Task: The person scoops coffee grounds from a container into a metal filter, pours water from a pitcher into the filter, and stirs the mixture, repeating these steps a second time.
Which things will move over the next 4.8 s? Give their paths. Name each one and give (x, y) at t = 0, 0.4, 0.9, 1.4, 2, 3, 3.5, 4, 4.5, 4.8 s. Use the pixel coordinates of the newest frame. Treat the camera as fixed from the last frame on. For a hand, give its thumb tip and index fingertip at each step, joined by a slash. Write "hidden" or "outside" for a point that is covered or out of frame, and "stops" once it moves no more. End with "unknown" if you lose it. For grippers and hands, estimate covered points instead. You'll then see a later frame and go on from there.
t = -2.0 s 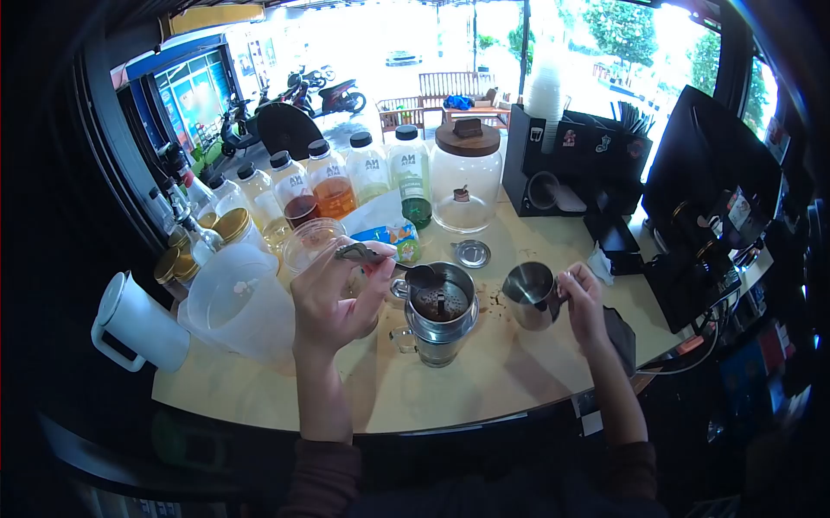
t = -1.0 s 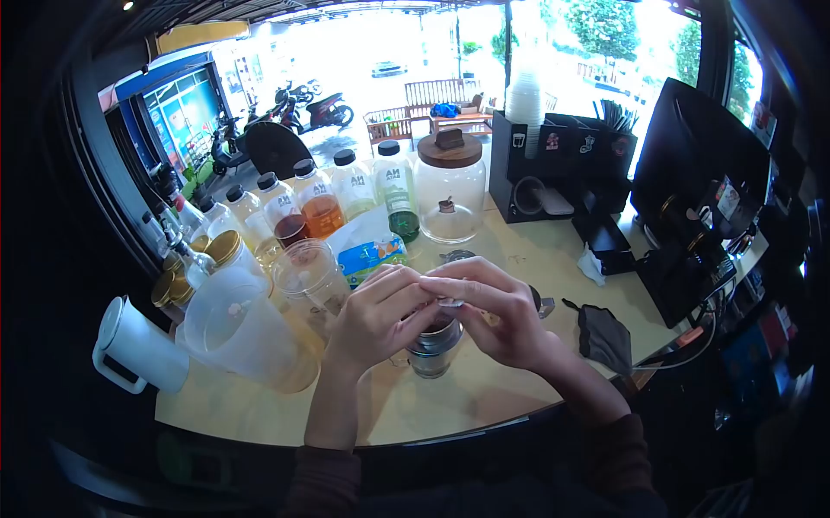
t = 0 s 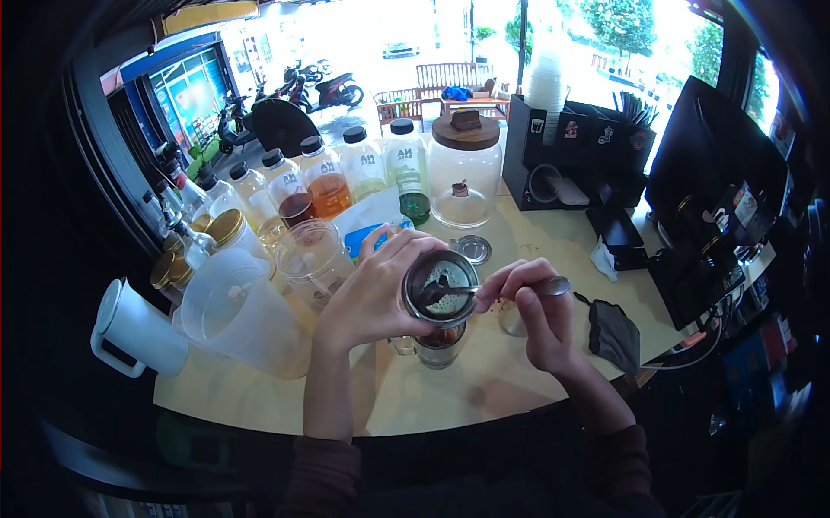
long metal spoon: (493, 289) (488, 281) (492, 260) (495, 252) (546, 240) (477, 328) (480, 353) stops
metal coffee filter: (440, 287) (433, 287) (431, 284) (424, 282) (430, 291) (439, 311) (427, 315) stops
clear coffee grounds container: (318, 265) (318, 265) (318, 265) (318, 265) (318, 265) (318, 265) (318, 265) (323, 287) (321, 288) (344, 316)
left hand: (436, 323)/(443, 246) (428, 322)/(436, 243) (424, 319)/(438, 248) (424, 318)/(423, 238) (428, 322)/(427, 245) (437, 340)/(432, 266) (372, 332)/(308, 283) (349, 301)/(283, 260) (359, 307)/(295, 259) (368, 330)/(304, 282)
right hand: (517, 290)/(503, 285) (512, 269)/(493, 269) (511, 236)/(491, 243) (523, 225)/(499, 231) (608, 240)/(588, 233) (490, 354)/(473, 346) (492, 351)/(480, 340) (490, 348)/(483, 343) (488, 345)/(487, 339) (513, 316)/(514, 312)

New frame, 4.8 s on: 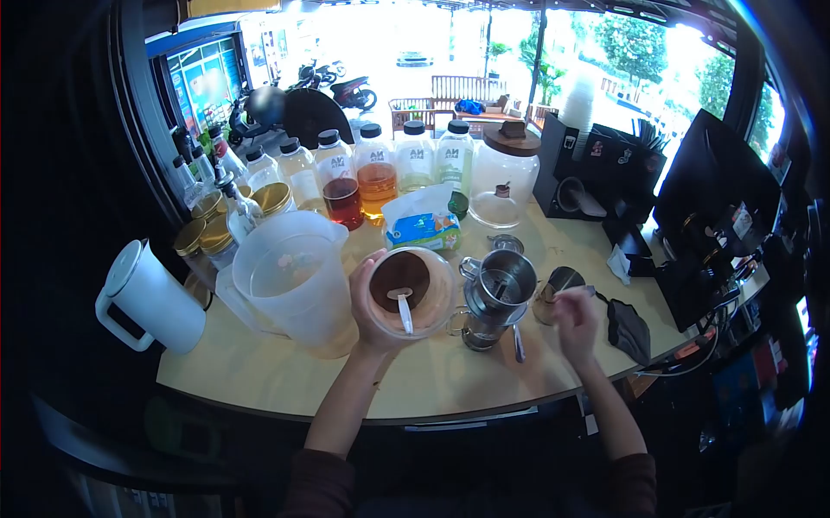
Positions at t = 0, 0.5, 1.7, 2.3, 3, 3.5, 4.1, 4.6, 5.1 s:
clear coffee grounds container: (406, 291) (420, 300) (423, 298) (415, 277) (395, 266) stops
white plastic spoon: (403, 308) hidden (432, 315) (436, 270) (527, 246) (547, 262) (545, 269) (543, 271) (547, 280)
left hand: (426, 307)/(370, 254) (446, 321)/(396, 279) (445, 311)/(384, 269) (433, 304)/(378, 250) (423, 290)/(370, 240) stops
right hand: (557, 299)/(558, 296) (427, 335)/(431, 329) (477, 310)/(462, 309) (490, 268)/(475, 268) (585, 251)/(574, 251) (587, 267)/(586, 265) (584, 276)/(582, 271) (585, 278)/(582, 274) (592, 291)/(591, 283)

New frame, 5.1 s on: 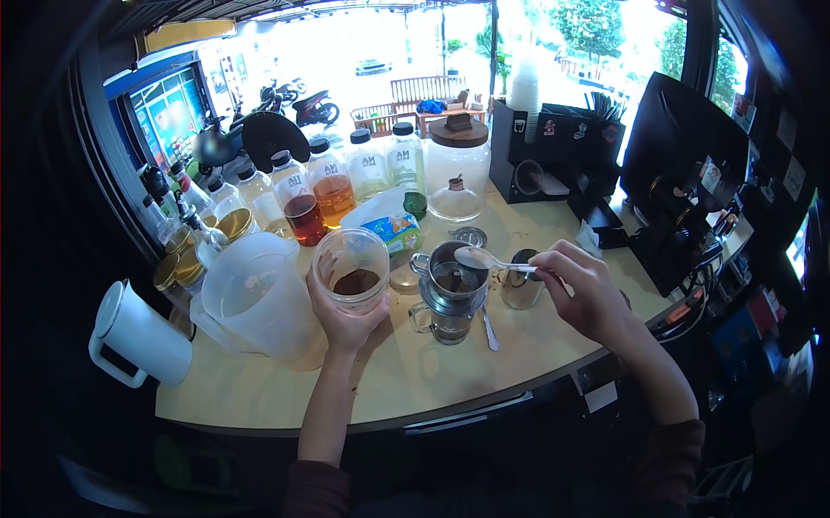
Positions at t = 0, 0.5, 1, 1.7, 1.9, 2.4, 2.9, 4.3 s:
small steel pitcher: (523, 280) (523, 280) (523, 280) (523, 280) (523, 280) (533, 274) (537, 205) (515, 189)
white plastic spoon: (502, 264) (403, 253) hidden hidden hidden hidden (367, 275) (367, 275)
left hand: (383, 293)/(325, 249) (391, 302)/(327, 256) (388, 293)/(323, 247) (413, 316)/(364, 278) (450, 317)/(389, 266) (472, 319)/(429, 249) (462, 321)/(430, 259) (463, 320)/(434, 267)
right hand: (543, 268)/(540, 260) (458, 254)/(445, 241) (414, 246)/(407, 233) (560, 262)/(560, 252) (554, 266)/(552, 262) (552, 251)/(554, 259) (541, 205)/(549, 204) (500, 193)/(513, 187)

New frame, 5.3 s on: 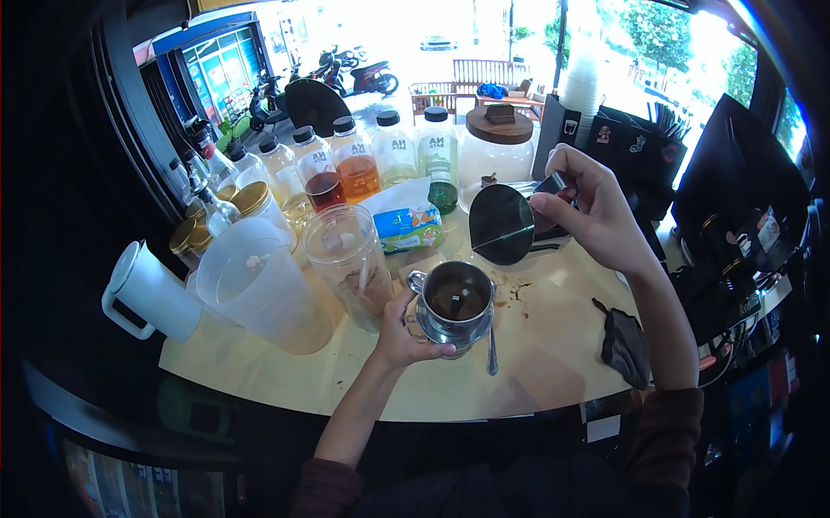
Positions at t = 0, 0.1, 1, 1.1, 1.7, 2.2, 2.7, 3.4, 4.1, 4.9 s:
small steel pitcher: (514, 224) (514, 227) (524, 242) (523, 239) (495, 227) (504, 219) (492, 239) (535, 238) (558, 302) (565, 289)
long metal spoon: (493, 346) (493, 346) (493, 346) (493, 346) (493, 346) (493, 346) (493, 346) (493, 346) (493, 346) (500, 325)
right hand: (531, 193)/(554, 188) (531, 196)/(553, 191) (541, 214)/(559, 209) (541, 211)/(560, 204) (511, 200)/(531, 192) (525, 192)/(548, 186) (508, 216)/(527, 206) (556, 217)/(572, 216) (585, 286)/(590, 289) (510, 354)/(498, 346)

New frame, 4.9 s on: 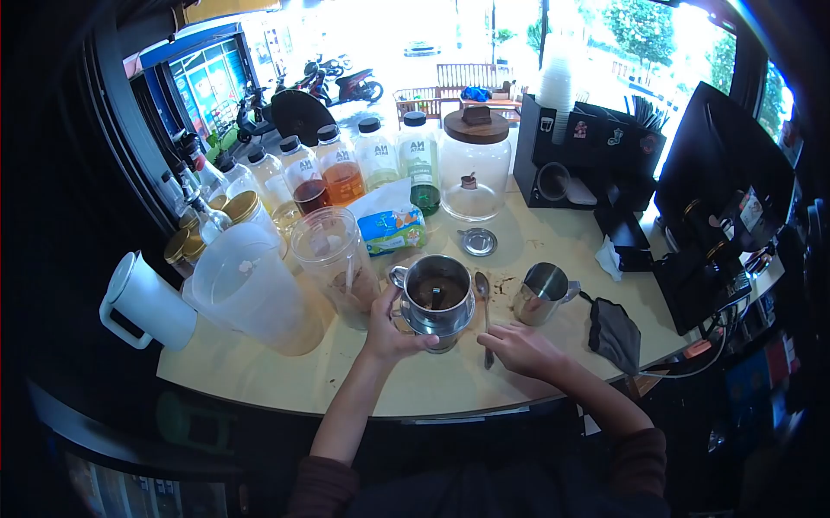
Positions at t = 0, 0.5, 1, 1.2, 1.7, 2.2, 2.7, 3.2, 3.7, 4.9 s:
long metal spoon: (485, 317) (511, 289) (492, 268) (484, 288) (477, 284) (471, 300) (469, 307) (487, 301) (495, 310) (508, 284)
left hand: (436, 335)/(420, 274) (437, 336)/(420, 272) (438, 336)/(422, 273) (438, 336)/(423, 271) (439, 336)/(422, 271) (439, 336)/(422, 273) (440, 337)/(419, 269) (450, 322)/(417, 253) (439, 318)/(421, 251) (438, 318)/(432, 252)
right hand: (496, 346)/(484, 338) (521, 285)/(524, 280) (520, 282)/(510, 269) (497, 310)/(487, 288) (483, 320)/(477, 300) (484, 336)/(468, 315) (492, 337)/(471, 317) (496, 330)/(483, 309) (503, 335)/(488, 312) (527, 281)/(512, 287)

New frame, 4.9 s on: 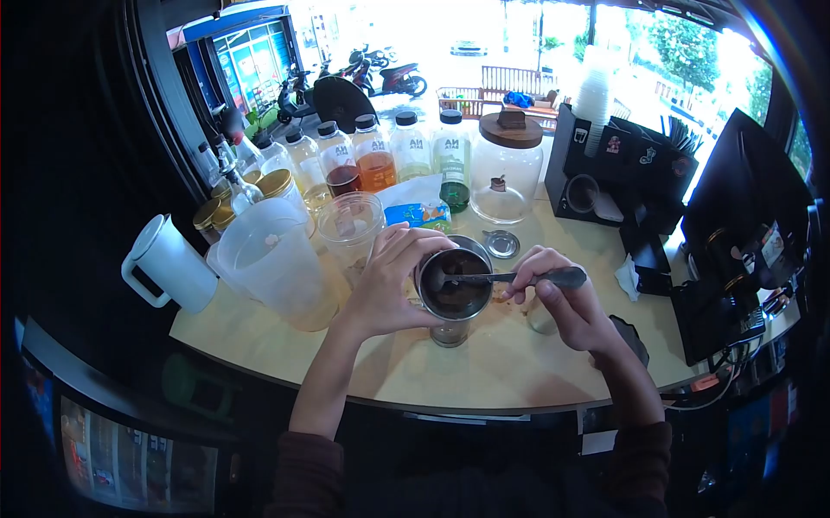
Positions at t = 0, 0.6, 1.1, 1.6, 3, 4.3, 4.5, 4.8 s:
long metal spoon: (510, 277) (524, 277) (527, 271) (503, 295) (478, 329) (500, 330) (477, 347) (487, 335)
left hand: (448, 310)/(450, 245) (454, 312)/(462, 246) (455, 312)/(460, 243) (460, 307)/(452, 235) (467, 307)/(450, 242) (465, 315)/(448, 247) (460, 316)/(452, 246) (454, 317)/(453, 243)
right hand: (535, 282)/(521, 287) (550, 261)/(534, 277) (540, 267)/(531, 271) (508, 322)/(499, 293) (483, 334)/(475, 320) (484, 346)/(482, 323) (480, 366)/(464, 338) (485, 364)/(467, 332)

